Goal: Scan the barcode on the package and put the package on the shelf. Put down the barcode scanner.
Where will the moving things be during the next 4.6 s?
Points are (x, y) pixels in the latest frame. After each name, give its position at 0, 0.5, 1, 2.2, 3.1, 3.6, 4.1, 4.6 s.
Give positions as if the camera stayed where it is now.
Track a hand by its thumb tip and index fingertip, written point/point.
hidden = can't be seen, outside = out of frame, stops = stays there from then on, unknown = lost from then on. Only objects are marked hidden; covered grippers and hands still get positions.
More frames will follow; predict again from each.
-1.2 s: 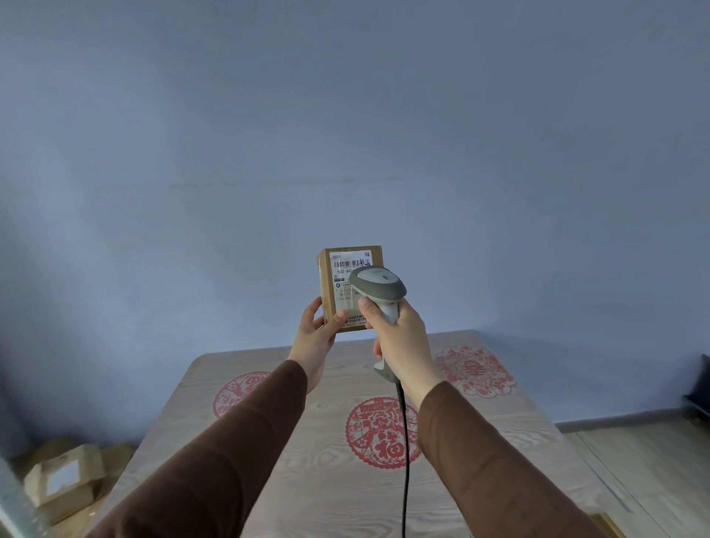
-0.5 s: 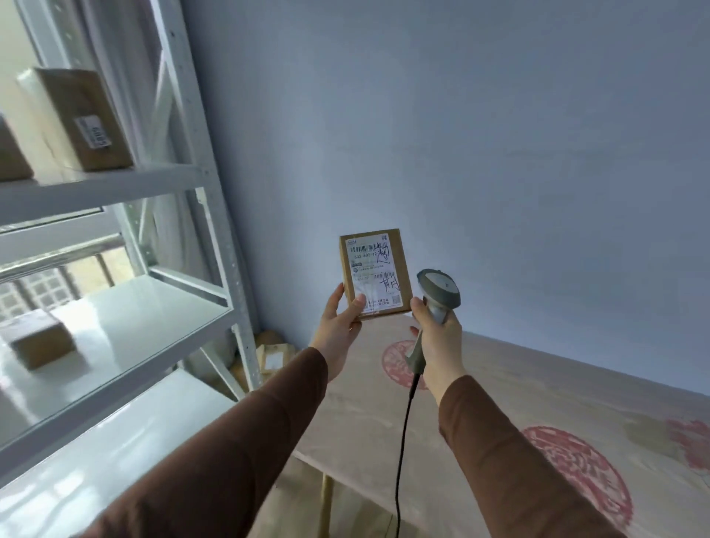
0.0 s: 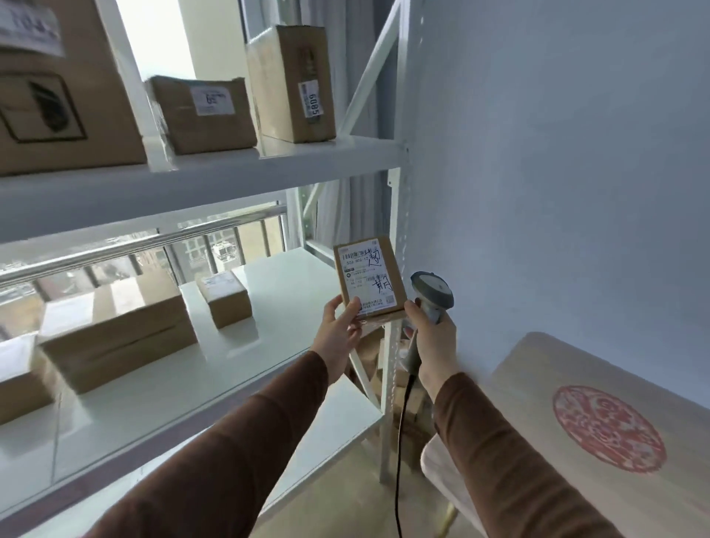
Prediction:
small cardboard package with white shipping label: (369, 278) (279, 250) (278, 257) (279, 280) hidden hidden hidden hidden
gray corded barcode scanner: (428, 314) (332, 275) (316, 278) (530, 383) hidden hidden hidden hidden
left hand: (359, 300)/(351, 296) (288, 280)/(287, 274) (281, 276)/(280, 279) (512, 410)/(524, 410) unknown
right hand: (407, 303)/(412, 299) (316, 268)/(324, 267) (300, 271)/(307, 276) (520, 353)/(511, 365) unknown

